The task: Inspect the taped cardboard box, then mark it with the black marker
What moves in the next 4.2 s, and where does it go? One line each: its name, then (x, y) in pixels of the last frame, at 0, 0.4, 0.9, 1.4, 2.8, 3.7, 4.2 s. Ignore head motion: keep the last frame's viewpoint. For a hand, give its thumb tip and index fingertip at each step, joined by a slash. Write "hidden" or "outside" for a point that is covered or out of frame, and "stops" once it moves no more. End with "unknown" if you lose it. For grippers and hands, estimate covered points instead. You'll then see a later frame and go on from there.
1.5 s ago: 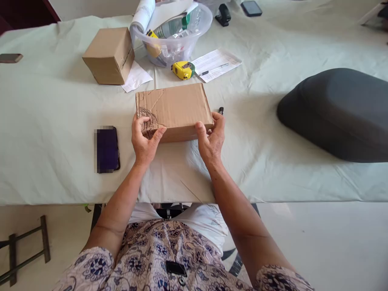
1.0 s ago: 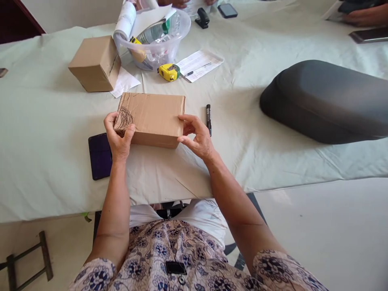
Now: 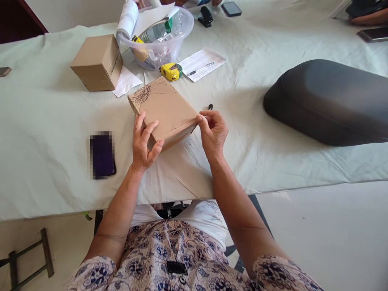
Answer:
taped cardboard box with black scribbles: (164, 111) (161, 110) (152, 106) (165, 102) (157, 100) (170, 98) (170, 96)
left hand: (163, 142)/(157, 124) (155, 138)/(153, 122) (129, 134)/(129, 118) (148, 133)/(138, 122) (159, 134)/(148, 123) (163, 136)/(138, 118) (149, 132)/(142, 115)
right hand: (196, 114)/(198, 116) (193, 117)/(192, 123) (184, 123)/(182, 116) (189, 125)/(197, 101) (176, 133)/(184, 109) (162, 142)/(162, 132) (190, 121)/(210, 101)

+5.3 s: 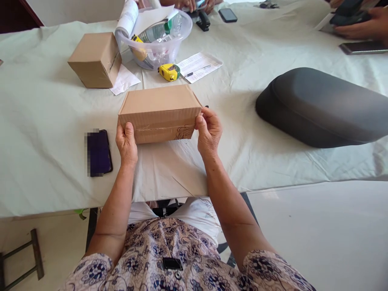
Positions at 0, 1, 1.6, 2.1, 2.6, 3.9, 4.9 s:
taped cardboard box with black scribbles: (159, 113) (165, 105) (160, 108) (155, 108) (160, 107) (160, 101) (167, 101)
left hand: (129, 124)/(129, 114) (146, 129)/(125, 111) (157, 132)/(119, 111) (142, 129)/(112, 110) (140, 128)/(137, 115) (139, 127)/(145, 119) (145, 129)/(140, 119)
right hand: (199, 117)/(195, 110) (183, 125)/(204, 99) (177, 127)/(198, 103) (180, 133)/(189, 111) (158, 143)/(155, 138) (199, 116)/(195, 115) (196, 122)/(194, 114)

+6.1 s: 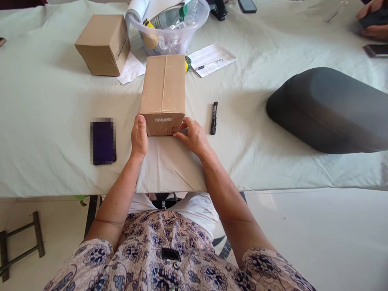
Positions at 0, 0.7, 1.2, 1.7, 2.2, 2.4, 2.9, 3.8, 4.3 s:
taped cardboard box with black scribbles: (163, 95) (162, 91) (167, 95) (171, 94) (157, 85) (153, 86) (160, 96) (169, 100) (155, 97)
left hand: (138, 115)/(150, 111) (157, 120)/(131, 104) (153, 120)/(137, 106) (145, 120)/(142, 105) (137, 121)/(133, 111) (134, 122)/(128, 115) (137, 117)/(126, 105) (164, 125)/(135, 109) (138, 117)/(117, 107)
right hand: (174, 133)/(176, 122) (167, 132)/(169, 130) (169, 130)/(180, 112) (217, 106)/(211, 110) (199, 111)/(199, 112) (195, 114)/(195, 118) (204, 113)/(191, 117) (170, 125)/(213, 100) (189, 124)/(192, 114)

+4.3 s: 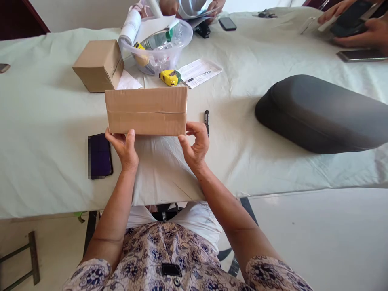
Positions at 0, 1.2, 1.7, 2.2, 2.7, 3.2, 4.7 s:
taped cardboard box with black scribbles: (147, 112) (156, 109) (164, 114) (146, 108) (149, 110) (148, 113) (153, 111)
left hand: (132, 131)/(112, 122) (165, 144)/(150, 123) (168, 147)/(154, 127) (126, 136)/(119, 124) (119, 130)/(124, 123) (122, 130)/(129, 125) (149, 135)/(131, 125)
right hand: (180, 135)/(183, 126) (173, 141)/(198, 105) (189, 128)/(193, 117) (181, 125)/(176, 122) (174, 132)/(174, 114) (166, 141)/(172, 117) (171, 137)/(175, 129)

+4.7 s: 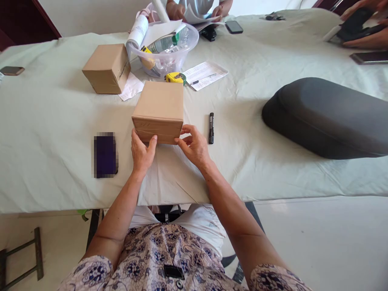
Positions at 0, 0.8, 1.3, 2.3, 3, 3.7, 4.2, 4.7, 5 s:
taped cardboard box with black scribbles: (159, 112) (169, 114) (185, 118) (169, 113) (172, 111) (170, 111) (166, 109) (165, 119) (159, 118)
left hand: (154, 136)/(137, 126) (153, 135)/(149, 122) (165, 141)/(162, 130) (145, 136)/(142, 131) (146, 134)/(139, 125) (155, 134)/(133, 120) (136, 132)/(129, 120) (124, 132)/(131, 127) (127, 130)/(124, 121)
right hand: (176, 139)/(180, 131) (173, 142)/(175, 130) (173, 133)/(187, 114) (197, 130)/(197, 128) (194, 128)/(199, 124) (188, 129)/(199, 119) (200, 128)/(198, 117) (196, 133)/(200, 114) (191, 131)/(193, 114)

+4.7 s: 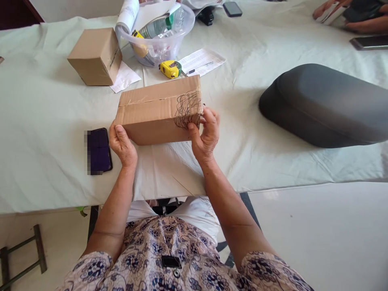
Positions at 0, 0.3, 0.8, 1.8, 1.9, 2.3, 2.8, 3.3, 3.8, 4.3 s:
taped cardboard box with black scribbles: (159, 112) (152, 111) (144, 108) (160, 118) (160, 118) (149, 113) (149, 113) (152, 113) stops
black marker: (204, 106) (204, 106) (204, 106) (204, 106) (204, 106) (204, 106) (201, 118) (220, 104) (188, 135) (194, 135)
left hand: (115, 127)/(123, 122) (118, 125)/(116, 115) (117, 121)/(109, 109) (133, 125)/(126, 116) (133, 126)/(125, 117) (126, 124)/(117, 115) (121, 123)/(112, 113) (125, 124)/(117, 116) (126, 125)/(119, 117) (128, 127)/(121, 121)
right hand: (191, 126)/(196, 106) (186, 124)/(188, 105) (175, 135)/(179, 105) (190, 113)/(196, 108) (191, 114)/(195, 109) (186, 112)/(185, 106) (198, 127)/(195, 122) (205, 121)/(217, 101) (184, 136)/(184, 131) (188, 135)/(185, 131)

